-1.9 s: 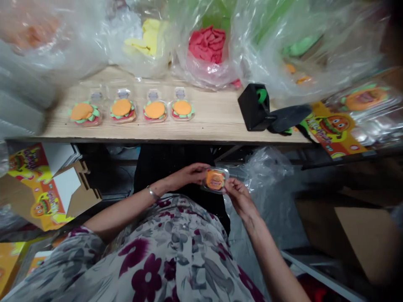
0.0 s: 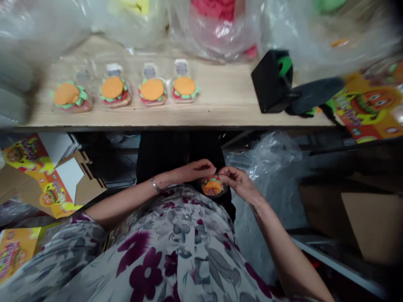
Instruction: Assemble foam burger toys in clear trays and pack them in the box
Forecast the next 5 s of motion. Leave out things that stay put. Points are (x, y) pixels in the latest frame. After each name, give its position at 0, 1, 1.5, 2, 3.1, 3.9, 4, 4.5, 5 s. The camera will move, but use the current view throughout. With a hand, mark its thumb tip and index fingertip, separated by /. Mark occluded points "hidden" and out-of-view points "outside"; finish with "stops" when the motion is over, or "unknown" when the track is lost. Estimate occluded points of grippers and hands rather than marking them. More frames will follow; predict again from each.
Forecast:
foam burger in clear clamshell tray: (213, 187) (209, 129) (224, 107) (238, 107) (237, 114) outside outside outside outside
left hand: (215, 171)/(216, 172) (206, 112)/(219, 114) (221, 90)/(235, 93) (237, 90)/(249, 92) (247, 99)/(254, 104) (291, 131)/(281, 128) (289, 135)/(279, 133) (243, 145)/(244, 142) (191, 146)/(196, 142)
right hand: (219, 176)/(219, 177) (304, 76)/(297, 83) (285, 106)/(280, 115) (248, 124)/(239, 133) (251, 136)/(252, 121) outside outside outside (200, 87)/(201, 87)

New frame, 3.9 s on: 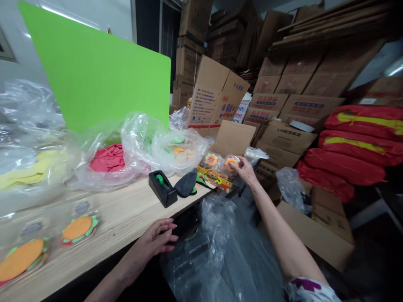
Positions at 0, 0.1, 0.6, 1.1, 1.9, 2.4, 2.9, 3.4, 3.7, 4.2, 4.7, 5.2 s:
foam burger in clear clamshell tray: (232, 164) (227, 168) stops
foam burger in clear clamshell tray: (79, 229) (79, 229) (79, 229) (79, 229) (108, 277) (117, 279) (124, 274) (127, 268) (128, 268) (126, 263) (123, 272) outside
left hand: (171, 228)/(174, 222) (171, 232)/(174, 226) (144, 263)/(153, 253) outside/(93, 298) (71, 278)/(109, 259) (87, 276)/(117, 259) (92, 270)/(125, 254) (95, 257)/(130, 252) (99, 254)/(134, 253) (98, 253)/(130, 246) (108, 257)/(126, 253) outside
right hand: (230, 163)/(234, 157) (227, 165)/(231, 159) (215, 174)/(220, 166) (93, 227)/(98, 223) (116, 271)/(121, 263) (133, 266)/(132, 260) (134, 266)/(139, 254) (139, 238)/(145, 225) (131, 236)/(134, 216) (132, 269)/(128, 234) (134, 293)/(119, 273) outside

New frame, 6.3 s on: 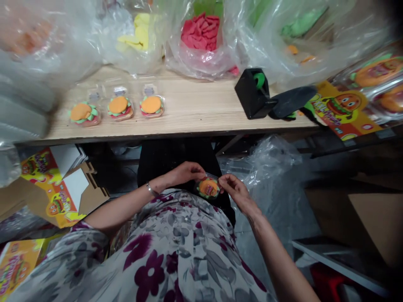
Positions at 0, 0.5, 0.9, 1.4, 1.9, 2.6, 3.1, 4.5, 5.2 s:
foam burger in clear clamshell tray: (209, 188) (212, 192) (207, 192) (210, 194) (211, 191) (213, 202) (212, 200) (200, 139) (206, 122)
left hand: (207, 176)/(205, 178) (209, 185)/(207, 185) (206, 182)/(204, 182) (209, 184)/(207, 186) (210, 182)/(207, 180) (210, 193)/(207, 194) (210, 190)/(208, 191) (196, 121)/(203, 129) (198, 109)/(206, 112)
right hand: (219, 180)/(219, 182) (217, 184)/(218, 185) (214, 181)/(213, 183) (212, 185)/(213, 187) (214, 181)/(214, 183) (210, 194)/(210, 196) (213, 190)/(210, 192) (273, 94)/(269, 99) (278, 96)/(272, 101)

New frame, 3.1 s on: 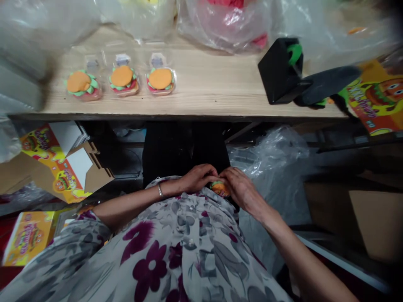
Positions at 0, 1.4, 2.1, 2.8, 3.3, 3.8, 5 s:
foam burger in clear clamshell tray: (220, 188) (217, 123) (226, 102) (247, 90) (246, 94) (245, 102) outside
left hand: (219, 178)/(215, 178) (216, 99)/(221, 111) (220, 84)/(227, 90) (246, 65)/(255, 77) (247, 69)/(255, 84) (249, 86)/(256, 93) (284, 93)/(278, 103)
right hand: (222, 178)/(218, 180) (312, 71)/(302, 78) (319, 74)/(307, 81) (264, 109)/(256, 118) (252, 107)/(254, 112) (242, 120)/(240, 116) outside

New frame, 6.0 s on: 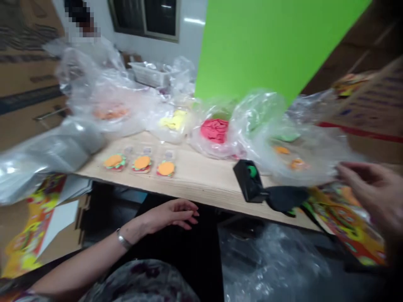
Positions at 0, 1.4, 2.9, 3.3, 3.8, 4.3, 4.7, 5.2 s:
foam burger in clear clamshell tray: (166, 169) (178, 215) (195, 210) (201, 255) (198, 292) (198, 286) (200, 301) (198, 267)
left hand: (192, 212)/(198, 210) (156, 197)/(183, 210) (177, 192)/(202, 206) (202, 254)/(209, 249) (201, 274)/(197, 274) (205, 272)/(201, 272) (202, 279)/(197, 282) (200, 250)/(194, 251)
right hand: (334, 166)/(332, 161) (197, 189)/(199, 181) (195, 242)/(195, 215) (212, 240)/(209, 232) (207, 273)/(208, 275) (204, 272)/(206, 274) (205, 282)/(204, 283) (210, 254)/(210, 252)

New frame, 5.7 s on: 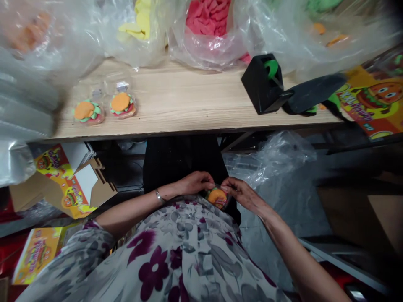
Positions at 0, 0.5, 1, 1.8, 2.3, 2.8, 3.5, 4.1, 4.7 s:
foam burger in clear clamshell tray: (217, 198) (215, 186) (218, 194) (218, 174) (212, 147) (207, 139) (213, 111) (213, 105) (225, 105)
left hand: (215, 186)/(212, 188) (215, 175)/(212, 175) (213, 187)/(211, 186) (212, 150)/(214, 161) (221, 155)/(209, 133) (213, 140)/(207, 124) (192, 95)/(216, 97) (204, 93)/(214, 93) (219, 89)/(235, 92)
right hand: (220, 188)/(222, 192) (222, 177)/(223, 179) (222, 183)/(222, 185) (230, 169)/(231, 169) (229, 152)/(228, 148) (280, 121)/(275, 126) (280, 90)/(282, 89) (279, 103)/(275, 112) (233, 116)/(229, 122)

